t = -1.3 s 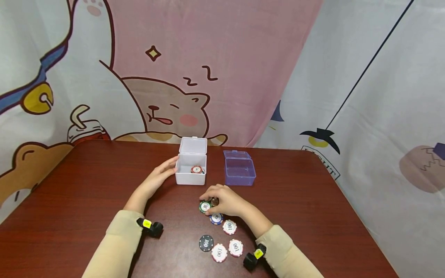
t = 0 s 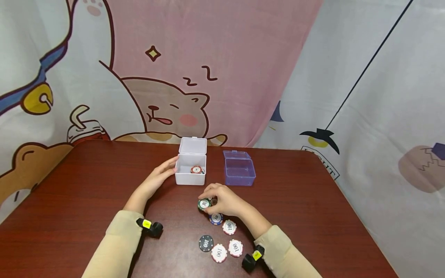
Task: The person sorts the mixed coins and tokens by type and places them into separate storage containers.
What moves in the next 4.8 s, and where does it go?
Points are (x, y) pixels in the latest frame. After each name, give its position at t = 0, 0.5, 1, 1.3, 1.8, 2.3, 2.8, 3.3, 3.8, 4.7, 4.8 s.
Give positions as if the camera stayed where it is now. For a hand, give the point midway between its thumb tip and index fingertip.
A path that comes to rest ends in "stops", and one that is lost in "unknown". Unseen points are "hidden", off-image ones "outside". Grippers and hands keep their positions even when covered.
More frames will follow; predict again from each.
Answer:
green poker chip: (204, 204) (204, 192) (202, 178) (201, 171) (199, 165) (184, 171) stops
right hand: (206, 205) (207, 194) (205, 180) (203, 173) (200, 163) (201, 165) (201, 166) (203, 179) (207, 197) (217, 217) (218, 218)

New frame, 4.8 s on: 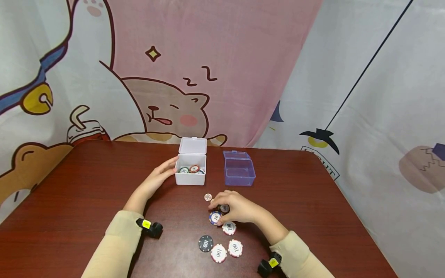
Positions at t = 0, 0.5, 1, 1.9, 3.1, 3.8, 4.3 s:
blue poker chip: (216, 219) (216, 219) (215, 218) (214, 206) (204, 170) (199, 164) (196, 163)
right hand: (217, 218) (218, 220) (217, 221) (217, 208) (206, 172) (201, 164) (198, 163)

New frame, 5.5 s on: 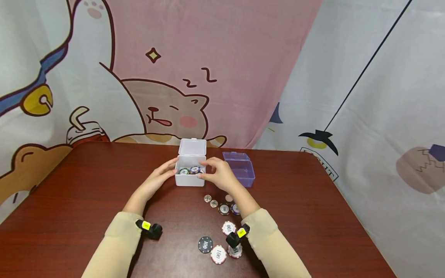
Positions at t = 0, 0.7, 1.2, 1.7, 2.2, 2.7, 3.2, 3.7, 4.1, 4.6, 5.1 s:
purple poker chip: (236, 209) (236, 209) (236, 209) (236, 209) (237, 209) (237, 209) (238, 209) (238, 209) (237, 204) (230, 195) (220, 182)
right hand: (203, 170) (213, 188) (227, 197) (236, 207) (239, 210) (239, 212) (239, 212) (240, 211) (239, 206) (232, 196) (222, 183)

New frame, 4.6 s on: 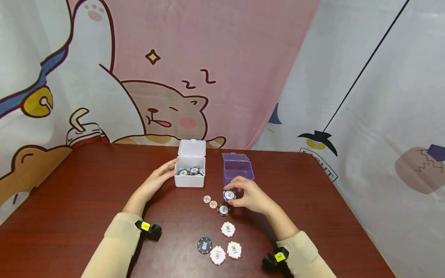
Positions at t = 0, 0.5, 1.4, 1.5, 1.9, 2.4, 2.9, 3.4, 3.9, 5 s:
purple poker chip: (229, 195) (219, 183) (204, 165) (202, 164) (200, 163) (199, 164) (199, 169) stops
right hand: (232, 197) (221, 184) (206, 166) (204, 165) (202, 164) (201, 165) (203, 164) (209, 177) (216, 190) (225, 211)

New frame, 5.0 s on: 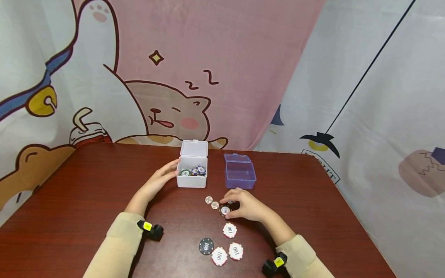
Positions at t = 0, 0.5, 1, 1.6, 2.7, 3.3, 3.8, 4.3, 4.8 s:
black and gold poker chip: (225, 210) (226, 211) (226, 211) (225, 205) (212, 180) (206, 168) (200, 164) (200, 165) (199, 170)
right hand: (226, 211) (228, 213) (228, 213) (227, 208) (215, 180) (209, 169) (203, 165) stops

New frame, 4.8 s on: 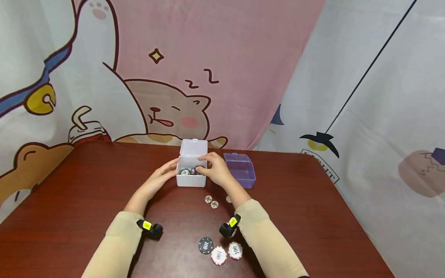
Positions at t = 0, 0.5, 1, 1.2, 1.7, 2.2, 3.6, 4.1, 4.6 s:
white and red poker chip: (230, 230) (230, 230) (230, 230) (230, 230) (230, 230) (230, 230) (231, 230) (226, 220) (219, 206)
right hand: (202, 165) (206, 172) (211, 187) (213, 194) (217, 212) (226, 225) (234, 232) (229, 222) (222, 208)

